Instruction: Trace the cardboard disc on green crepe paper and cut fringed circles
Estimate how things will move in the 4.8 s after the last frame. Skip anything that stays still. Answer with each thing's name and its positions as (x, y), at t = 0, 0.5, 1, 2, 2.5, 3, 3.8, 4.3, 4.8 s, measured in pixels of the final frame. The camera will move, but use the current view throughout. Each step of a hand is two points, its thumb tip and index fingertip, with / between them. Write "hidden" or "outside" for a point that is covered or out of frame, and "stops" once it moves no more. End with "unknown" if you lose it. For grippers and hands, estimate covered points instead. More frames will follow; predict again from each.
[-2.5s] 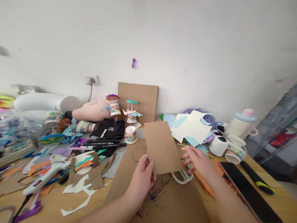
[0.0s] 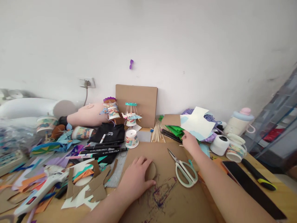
green crepe paper sheet: (174, 131) (170, 132) (164, 149) (146, 178) (159, 170) (158, 173) stops
smartphone: (252, 188) (252, 188) (252, 188) (252, 188) (252, 188) (247, 186) (253, 190) (253, 190) (259, 196)
left hand: (153, 182)/(154, 162) (155, 185)/(155, 163) (162, 183)/(154, 152) (126, 187)/(122, 174) (146, 165)/(141, 154) (141, 173)/(134, 162) (143, 175)/(135, 160) stops
right hand: (180, 136)/(179, 133) (174, 127)/(174, 128) (184, 157)/(187, 166) (189, 168)/(186, 160) (182, 174)/(174, 162) (232, 177)/(240, 166) (262, 175)/(257, 174) unknown

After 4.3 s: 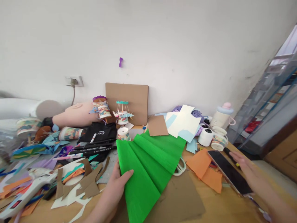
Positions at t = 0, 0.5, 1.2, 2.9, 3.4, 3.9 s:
smartphone: (229, 172) (235, 175) (231, 172) (232, 173) (225, 165) (206, 175)

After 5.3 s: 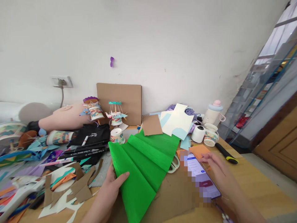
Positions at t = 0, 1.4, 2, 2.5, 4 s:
green crepe paper sheet: (142, 167) (142, 167) (142, 166) (142, 167) (143, 148)
smartphone: (201, 176) (198, 173) (209, 161) (208, 162) (211, 164)
left hand: (131, 169)/(123, 159) (130, 169)/(122, 157) (130, 169)/(122, 156) (131, 169)/(123, 157) (129, 144)/(130, 136)

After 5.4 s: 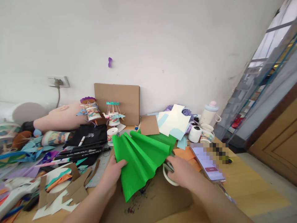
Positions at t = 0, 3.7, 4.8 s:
white-handled scissors: (169, 172) (146, 197) (146, 186)
left hand: (129, 162)/(125, 153) (129, 171)/(126, 161) (130, 169)/(126, 155)
right hand: (174, 173)/(167, 169) (149, 199)/outside (146, 172)/(138, 215)

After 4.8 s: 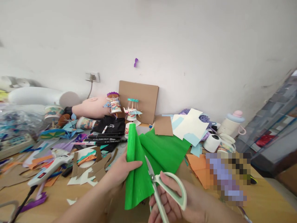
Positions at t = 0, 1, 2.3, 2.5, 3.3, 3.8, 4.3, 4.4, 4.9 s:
white-handled scissors: (157, 183) (153, 182) (153, 172) (153, 170) (149, 170) (150, 170) (150, 161) stops
green crepe paper sheet: (154, 157) (153, 154) (155, 153) (156, 152) (154, 153) (155, 152) (160, 152) stops
left hand: (146, 163)/(142, 149) (142, 159)/(141, 152) (142, 157)/(144, 152) (142, 158)/(144, 155) (139, 146)/(140, 145) (135, 144)/(135, 141) (141, 147)/(141, 145) (142, 147)/(141, 146) (139, 147)/(139, 145)
right hand: (161, 170)/(151, 208) (153, 176)/(148, 194) (153, 163)/(145, 186) (150, 164)/(147, 181) (147, 167)/(144, 178) (149, 165)/(141, 182) (148, 154)/(139, 170) (147, 154)/(140, 170) (144, 159)/(146, 169)

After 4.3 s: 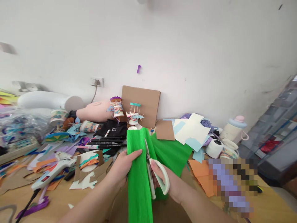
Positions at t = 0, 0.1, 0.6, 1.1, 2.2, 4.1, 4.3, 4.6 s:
white-handled scissors: (152, 166) (152, 166) (150, 166) (148, 169) (173, 139) (184, 121) (160, 154) (170, 130)
green crepe paper sheet: (161, 157) (162, 157) (161, 156) (162, 157) (173, 140) (173, 140) (173, 140) (180, 134)
green crepe paper strip: hidden hidden hidden hidden (126, 180) (131, 173) (133, 177) (136, 181)
left hand: (143, 151)/(143, 150) (144, 152)/(143, 150) (141, 152)/(141, 149) (140, 147)/(137, 150) (128, 150)/(128, 152) (131, 158)/(130, 154) (131, 160)/(131, 156) (134, 164)/(134, 160)
right hand: (150, 159)/(141, 174) (150, 158)/(142, 174) (146, 164)/(148, 174) (148, 163)/(143, 178) (163, 144)/(169, 145) (177, 123)/(180, 122) (157, 159)/(159, 158) (165, 134)/(166, 134)

